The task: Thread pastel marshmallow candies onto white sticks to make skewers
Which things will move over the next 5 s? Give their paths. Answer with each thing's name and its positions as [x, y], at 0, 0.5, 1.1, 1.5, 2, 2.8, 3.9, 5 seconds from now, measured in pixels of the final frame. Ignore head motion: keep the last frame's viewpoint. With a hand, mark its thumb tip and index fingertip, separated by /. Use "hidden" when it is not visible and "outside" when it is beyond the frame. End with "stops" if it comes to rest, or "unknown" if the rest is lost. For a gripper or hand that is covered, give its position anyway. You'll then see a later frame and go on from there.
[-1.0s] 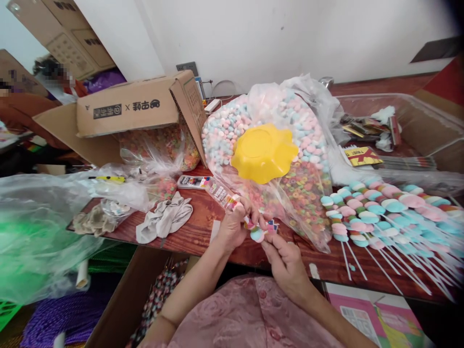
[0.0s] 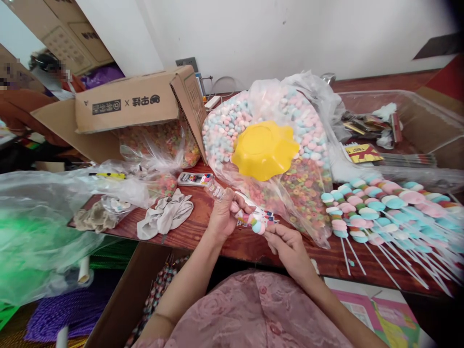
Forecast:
pastel marshmallow skewer: [252, 220] [246, 220] [245, 219] [244, 223] [243, 221] [240, 223] [244, 220] [241, 223]
clear printed candy wrapper: [223, 195] [223, 198] [214, 202] [214, 207] [215, 204] [210, 206] [214, 199] [216, 207]
left hand: [232, 187]/[236, 205] [248, 201]/[246, 214] [221, 191]/[229, 203] [224, 199]/[233, 213] [234, 211]/[245, 212] [213, 190]/[225, 205] [242, 214]/[237, 199] [234, 204]/[239, 212]
right hand: [264, 232]/[262, 242] [259, 234]/[256, 242] [265, 232]/[259, 231] [262, 235]/[255, 234] [255, 232]/[259, 246] [259, 236]/[254, 238] [257, 232]/[259, 245] [256, 235]/[255, 244]

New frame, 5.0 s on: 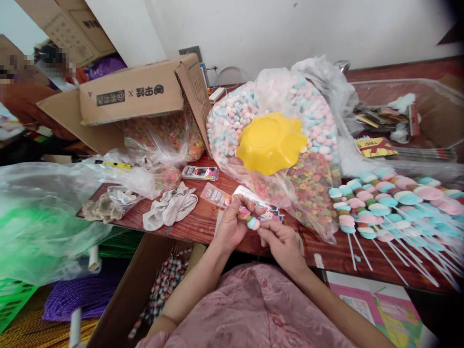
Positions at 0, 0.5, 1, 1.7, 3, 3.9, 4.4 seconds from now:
clear printed candy wrapper: [222, 199] [231, 193] [224, 197] [222, 199] stops
left hand: [240, 197]/[245, 205] [248, 213]/[251, 206] [244, 222]/[251, 211] [212, 189]/[222, 194] [226, 191]/[234, 201] [221, 192]/[236, 201] [229, 196]/[241, 205]

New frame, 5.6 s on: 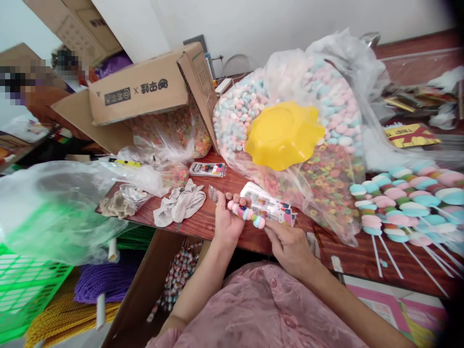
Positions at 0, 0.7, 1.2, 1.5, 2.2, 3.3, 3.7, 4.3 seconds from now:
pastel marshmallow skewer: [249, 215] [248, 219] [245, 215] [246, 219] [242, 215] [238, 218] [236, 219] [241, 218]
left hand: [220, 191]/[230, 201] [228, 191]/[240, 199] [231, 192]/[239, 196] [238, 196]/[248, 210] [252, 206]/[247, 214] [211, 191]/[222, 205] [219, 194]/[230, 206] [226, 192]/[236, 208]
right hand: [269, 228]/[263, 232] [266, 232]/[261, 238] [264, 227]/[260, 234] [263, 231]/[258, 238] [261, 234]/[266, 249] [268, 239]/[264, 241] [257, 239]/[258, 250] [266, 237]/[263, 244]

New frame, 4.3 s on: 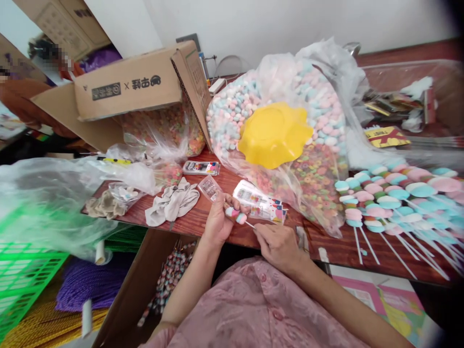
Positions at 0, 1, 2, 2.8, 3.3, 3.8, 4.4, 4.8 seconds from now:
pastel marshmallow skewer: [235, 214] [237, 211] [246, 211] [240, 217] [239, 215] [248, 218] [251, 219] [253, 224]
clear printed candy wrapper: [216, 194] [220, 197] [230, 203] [229, 210] [231, 211] [244, 217] [245, 219] [251, 224]
left hand: [221, 189]/[230, 204] [225, 188]/[236, 202] [248, 217]/[246, 226] [246, 230]/[246, 238] [250, 232]/[251, 240] [254, 228]/[253, 209] [242, 219]/[241, 217] [254, 229]/[254, 223]
right hand: [259, 231]/[256, 238] [258, 224]/[257, 238] [274, 231]/[267, 232] [263, 236]/[259, 238] [259, 233]/[255, 236] [275, 226]/[260, 222] [285, 223]/[272, 223] [267, 226]/[261, 232]

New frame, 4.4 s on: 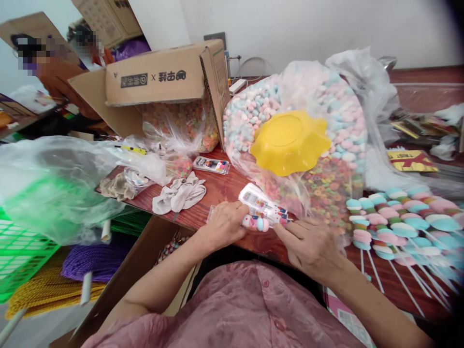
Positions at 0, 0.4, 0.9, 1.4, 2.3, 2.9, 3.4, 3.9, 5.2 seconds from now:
pastel marshmallow skewer: [254, 222] [255, 228] [255, 222] [263, 206] [266, 221] [274, 231] [260, 241] hidden [267, 240]
clear printed candy wrapper: [249, 221] [253, 228] [251, 224] [261, 207] [264, 223] [271, 238] [255, 248] hidden [261, 247]
left hand: [245, 221]/[244, 219] [255, 233]/[256, 227] [267, 209]/[264, 213] [270, 198]/[269, 201] [268, 217]/[271, 223] [277, 219]/[280, 228] [279, 232]/[271, 237] [288, 242]/[280, 247] [277, 235]/[271, 246]
right hand: [289, 233]/[275, 230] [270, 232]/[263, 237] [278, 210]/[257, 206] [265, 209]/[263, 202] [275, 221]/[268, 221] [280, 219]/[274, 219] [290, 220]/[283, 208] [293, 230]/[291, 234] [311, 263]/[306, 264]

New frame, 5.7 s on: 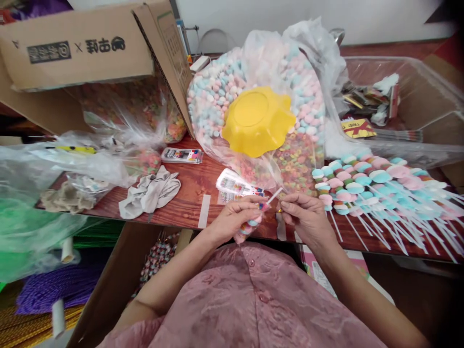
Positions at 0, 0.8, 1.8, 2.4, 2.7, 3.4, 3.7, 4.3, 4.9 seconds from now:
pastel marshmallow skewer: [252, 222] [248, 220] [247, 218] [251, 208] [250, 234] [233, 250] [240, 229] [256, 224] [202, 247]
clear printed candy wrapper: [248, 227] [245, 227] [243, 224] [250, 210] [246, 236] [228, 250] [236, 224] [258, 233] hidden
gold twist tie: [280, 207] [261, 215] [252, 203] [260, 202] [265, 215] [258, 249] [257, 246] [249, 193] hidden
left hand: [262, 213]/[260, 221] [259, 208]/[256, 216] [256, 207]/[255, 215] [256, 206]/[253, 219] [269, 225]/[265, 232] [258, 258]/[253, 259] [243, 236]/[239, 231] [257, 198]/[249, 161] [184, 250]/[189, 256]
right hand: [280, 204]/[282, 204] [261, 221]/[259, 222] [260, 206]/[251, 202] [261, 212]/[261, 213] [270, 226]/[273, 228] [261, 243]/[255, 251] [263, 237]/[259, 242] [255, 194]/[252, 204] [202, 241]/[204, 254]

